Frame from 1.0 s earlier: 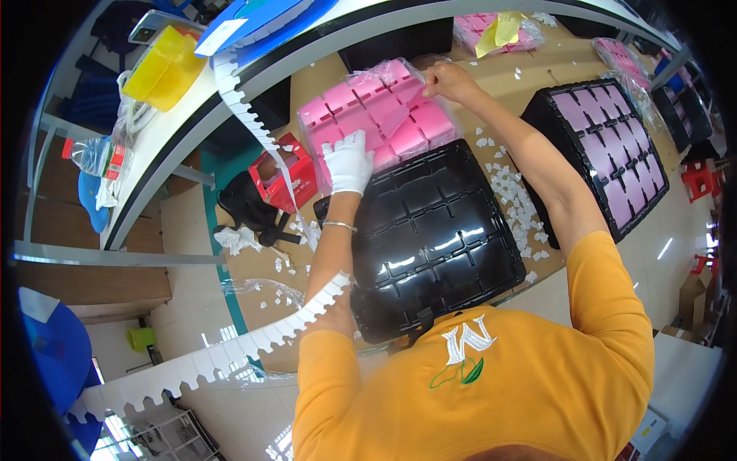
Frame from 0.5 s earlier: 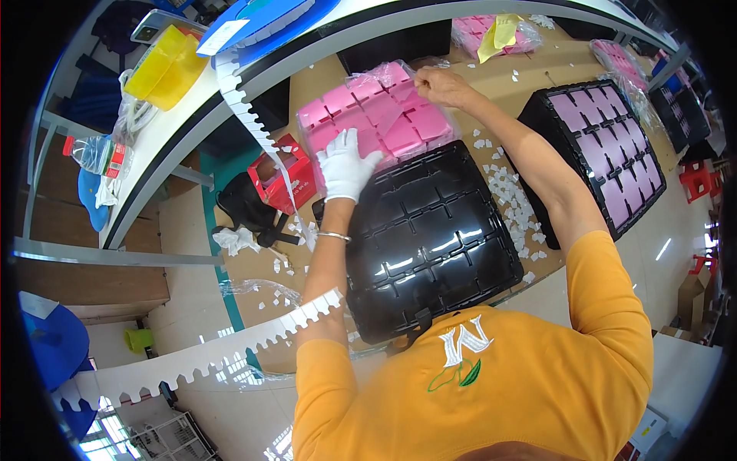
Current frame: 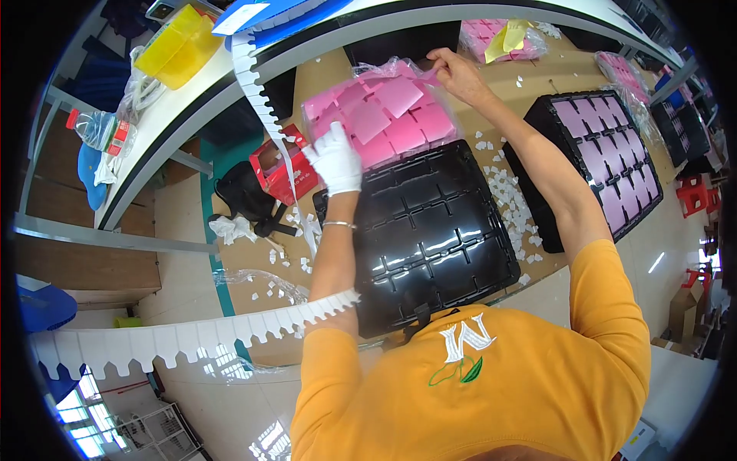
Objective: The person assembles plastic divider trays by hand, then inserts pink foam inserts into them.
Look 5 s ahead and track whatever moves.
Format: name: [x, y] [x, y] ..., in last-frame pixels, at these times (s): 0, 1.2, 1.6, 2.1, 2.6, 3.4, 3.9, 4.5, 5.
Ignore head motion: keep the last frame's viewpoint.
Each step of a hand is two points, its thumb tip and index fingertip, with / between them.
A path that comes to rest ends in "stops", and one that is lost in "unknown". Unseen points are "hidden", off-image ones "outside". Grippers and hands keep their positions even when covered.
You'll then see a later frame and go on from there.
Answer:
pink foam insert sheet: [380, 112] [413, 234] [412, 230] [412, 229] [411, 226] [411, 231] [413, 238] [411, 231] [421, 230]
left hand: [343, 148]/[337, 127] [369, 319]/[377, 303] [363, 316]/[372, 304] [375, 320]/[369, 303] [402, 318]/[381, 294] [392, 319]/[369, 303] [373, 235]/[355, 217] [362, 218]/[341, 204] [329, 240]/[321, 234]
right hand: [439, 70]/[433, 58] [509, 269]/[499, 262] [504, 268]/[497, 265] [508, 271]/[498, 265] [486, 287]/[490, 261] [484, 283]/[495, 254] [443, 201]/[450, 171] [443, 181]/[452, 158] [485, 182]/[489, 180]

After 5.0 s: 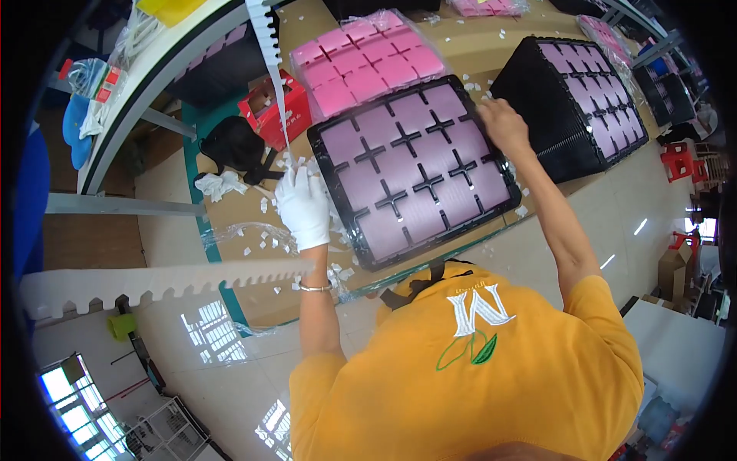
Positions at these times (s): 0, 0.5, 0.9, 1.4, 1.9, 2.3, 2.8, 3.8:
pink foam insert sheet: [416, 166] [420, 169] [556, 101] [599, 95] [614, 94] stops
black plastic divider tray: [416, 168] [424, 170] [570, 102] [603, 96] [614, 96] stops
white notched adhesive strip: [272, 58] [272, 58] [272, 58] [272, 58] [272, 58] [259, 50] [284, 79] [304, 73]
left hand: [323, 176]/[315, 171] [322, 198]/[319, 193] [443, 119]/[429, 113] [554, 102]/[526, 91] [375, 80]/[350, 73] [277, 102]/[280, 103] [312, 164]/[317, 168] [313, 158]/[315, 149]
right hand: [477, 116]/[480, 116] [492, 130]/[490, 128] [591, 79]/[593, 89] [616, 76]/[617, 87] [623, 74]/[617, 77] outside outside [340, 132]/[347, 133]

